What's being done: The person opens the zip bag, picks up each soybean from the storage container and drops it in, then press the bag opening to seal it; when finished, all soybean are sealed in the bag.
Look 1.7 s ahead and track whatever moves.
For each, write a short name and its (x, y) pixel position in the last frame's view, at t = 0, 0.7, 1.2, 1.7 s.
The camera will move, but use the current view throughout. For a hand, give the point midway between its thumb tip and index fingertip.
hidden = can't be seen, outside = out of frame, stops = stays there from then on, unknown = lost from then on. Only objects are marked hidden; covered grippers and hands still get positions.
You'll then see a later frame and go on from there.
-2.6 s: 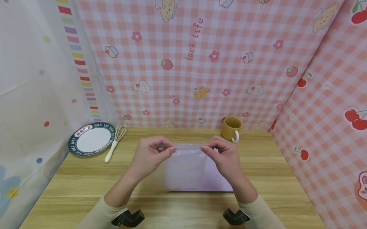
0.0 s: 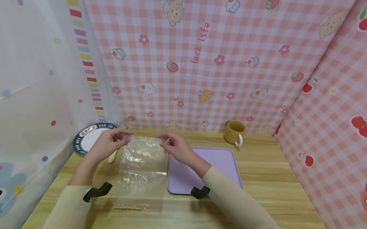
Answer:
clear zip bag with soybeans: (142, 174) (145, 163) stops
left hand: (133, 136) (138, 132) stops
right hand: (159, 140) (162, 135) (164, 136) (166, 135)

